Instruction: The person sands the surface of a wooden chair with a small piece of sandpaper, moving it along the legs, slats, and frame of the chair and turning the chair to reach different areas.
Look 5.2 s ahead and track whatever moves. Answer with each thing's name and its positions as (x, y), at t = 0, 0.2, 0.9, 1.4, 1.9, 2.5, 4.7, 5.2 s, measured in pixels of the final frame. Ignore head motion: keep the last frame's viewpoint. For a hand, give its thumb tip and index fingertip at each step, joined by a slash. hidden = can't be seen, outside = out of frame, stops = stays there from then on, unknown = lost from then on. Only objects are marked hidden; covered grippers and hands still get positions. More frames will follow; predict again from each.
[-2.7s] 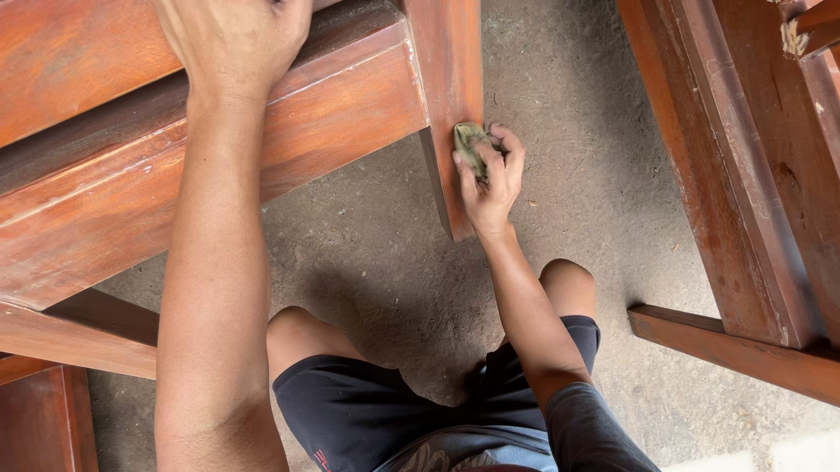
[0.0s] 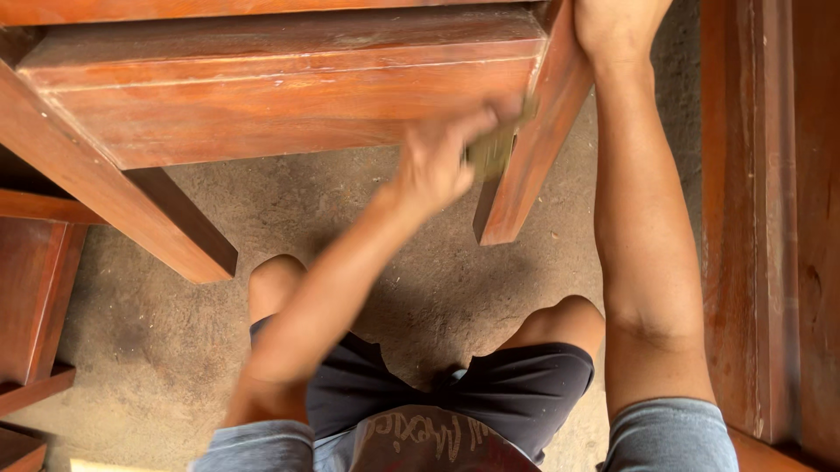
small folded piece of sandpaper: (492, 148) (450, 191) (487, 187) outside hidden hidden outside outside
left hand: (498, 132)/(490, 111) (456, 195)/(459, 173) (495, 202)/(491, 179) outside unknown

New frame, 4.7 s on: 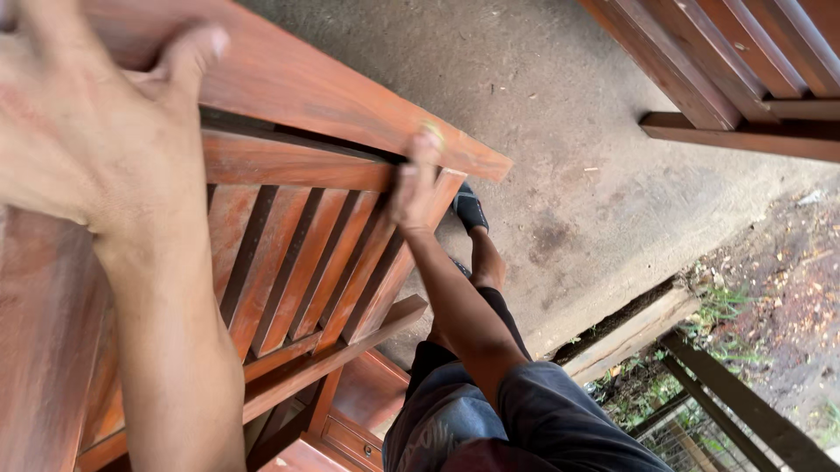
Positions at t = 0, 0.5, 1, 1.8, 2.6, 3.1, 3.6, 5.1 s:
small folded piece of sandpaper: (429, 136) (480, 163) (444, 144) (343, 41) (607, 371) (562, 284) (430, 315) (161, 174)
wooden chair with slatted back: (282, 243) (282, 245) (283, 248) (252, 271) (258, 366) (261, 417) (214, 430) (104, 368)
right hand: (402, 162)/(411, 132) (455, 161)/(466, 138) (417, 154)/(429, 122) (342, 106)/(350, 60) (597, 338)/(589, 346) (574, 288)/(553, 275) (449, 316)/(428, 296) (155, 183)/(115, 153)

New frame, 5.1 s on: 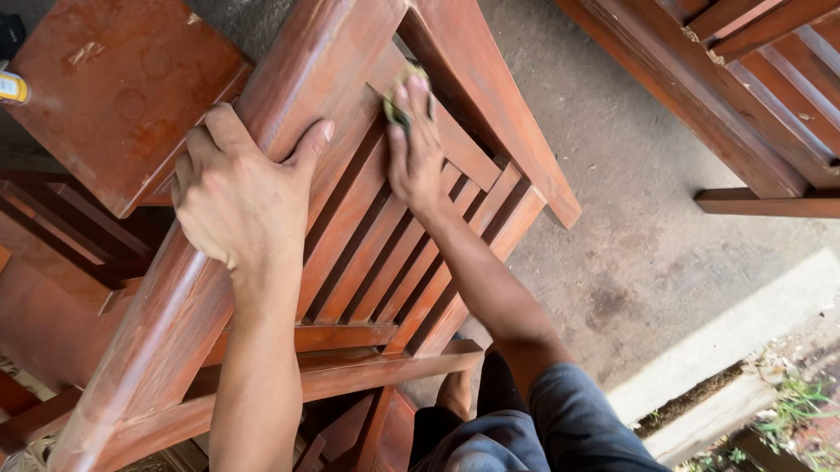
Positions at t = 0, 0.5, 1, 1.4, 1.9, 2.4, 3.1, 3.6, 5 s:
small folded piece of sandpaper: (404, 98) (391, 80) (411, 99) (409, 71) (409, 114) (469, 165) (472, 152) (507, 168) (469, 263)
wooden chair with slatted back: (354, 223) (344, 239) (337, 241) (340, 251) (337, 245) (369, 222) (383, 221) hidden (402, 224)
left hand: (329, 132)/(223, 128) (332, 132)/(226, 136) (334, 126)/(228, 136) (344, 130)/(238, 137) (340, 131)/(236, 136) (315, 152)/(224, 134) (288, 164)/(221, 167) unknown
right hand: (390, 110)/(390, 71) (395, 106)/(407, 65) (398, 112)/(412, 65) (378, 114)/(405, 70) (404, 141)/(408, 108) (461, 176)/(466, 144) (462, 172)/(475, 145) (494, 179)/(510, 162) (468, 255)/(480, 237)

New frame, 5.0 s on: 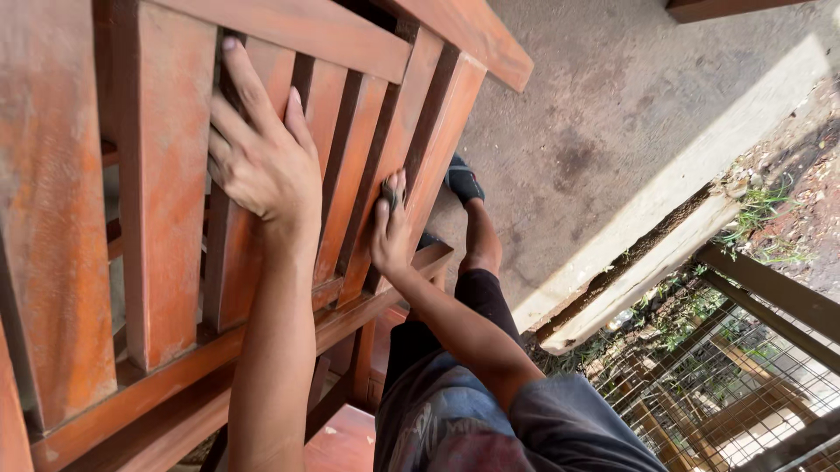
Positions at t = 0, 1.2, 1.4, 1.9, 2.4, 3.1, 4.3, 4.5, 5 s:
small folded piece of sandpaper: (392, 194) (402, 139) (344, 51) (325, 121) (296, 112) outside outside (130, 254) (152, 152)
wooden chair with slatted back: (249, 190) (227, 206) (199, 211) (129, 194) (146, 177) (199, 188) (177, 212) (178, 185) (189, 209)
left hand: (288, 94)/(228, 56) (308, 96)/(237, 63) (268, 107)/(211, 73) (240, 100)/(191, 43) (266, 123)/(241, 125) (229, 247)/(205, 266) (221, 248)/(156, 262) (230, 245)/(188, 259) (246, 247)/(198, 263)
right hand: (389, 185)/(399, 155) (385, 146)/(394, 109) (335, 79)/(336, 27) (336, 107)/(323, 97) (310, 113)/(296, 104) (51, 120)/outside (51, 175)/outside (151, 238)/(100, 245) (186, 175)/(122, 167)

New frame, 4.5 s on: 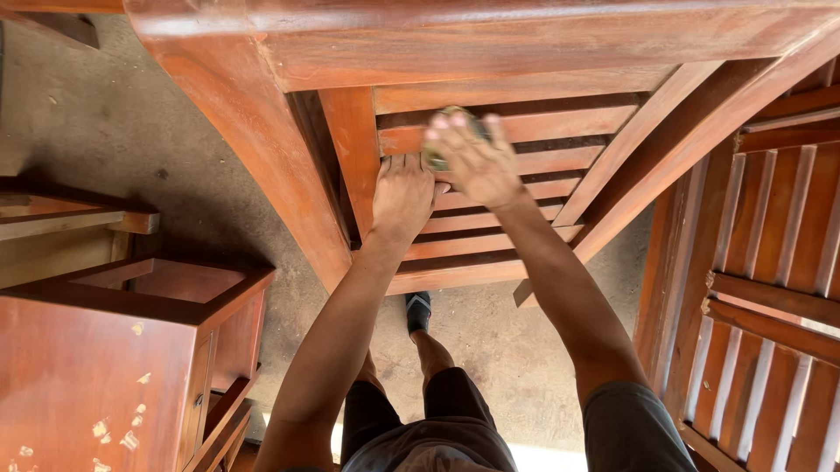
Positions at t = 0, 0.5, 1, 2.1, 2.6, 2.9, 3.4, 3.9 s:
small folded piece of sandpaper: (449, 136) (531, 143) (550, 168) (370, 197) (372, 153) (361, 190) (409, 157) (401, 141)
wooden chair with slatted back: (492, 151) (475, 161) (455, 184) (474, 166) (480, 157) (476, 158) (476, 167) (485, 171)
left hand: (447, 190)/(418, 160) (448, 201)/(421, 169) (396, 227)/(337, 209) (350, 205)/(346, 175) (331, 195)/(359, 168) (322, 197)/(352, 166) (334, 204)/(352, 172) (361, 197)/(357, 172)
right hand: (462, 147)/(461, 121) (506, 157)/(519, 129) (523, 186)/(544, 157) (379, 187)/(352, 165) (376, 170)/(349, 136) (410, 98)/(364, 102) (408, 216)/(386, 214) (403, 180)/(396, 152)

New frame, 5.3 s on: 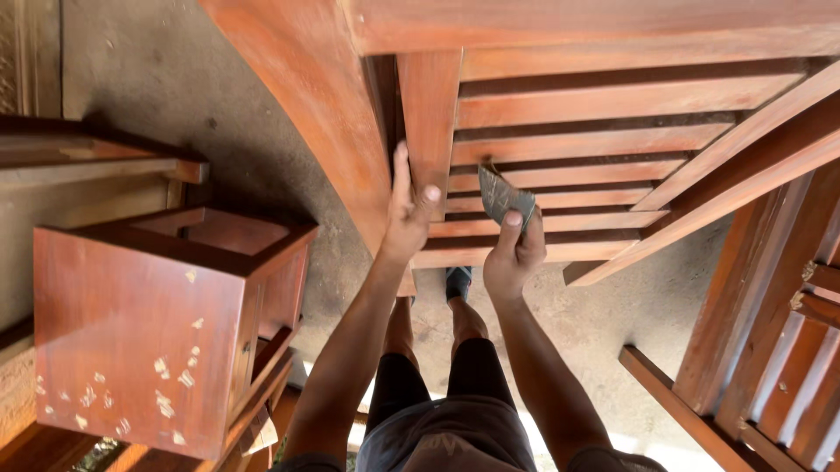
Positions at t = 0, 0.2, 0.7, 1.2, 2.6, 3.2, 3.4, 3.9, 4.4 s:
small folded piece of sandpaper: (504, 197) (468, 187) (456, 214) (457, 213) (488, 103) (494, 166) (474, 141) (466, 147) (481, 183)
wooden chair with slatted back: (564, 131) (548, 135) (548, 135) (548, 135) (544, 125) (550, 130) (554, 128) (550, 130) (543, 117)
left hand: (435, 192)/(405, 148) (438, 206)/(429, 172) (440, 204)/(446, 200) (438, 200)/(443, 205) (423, 77)/(401, 38) (421, 63)/(404, 24) (419, 61)/(398, 11) (421, 69)/(413, 47) (419, 41)/(396, 4)
right hand: (514, 215)/(507, 199) (476, 209)/(471, 195) (447, 217)/(452, 207) (445, 216)/(447, 204) (467, 81)/(492, 81) (469, 147)/(479, 143) (460, 129)/(471, 121) (456, 126)/(462, 120) (464, 167)/(472, 159)

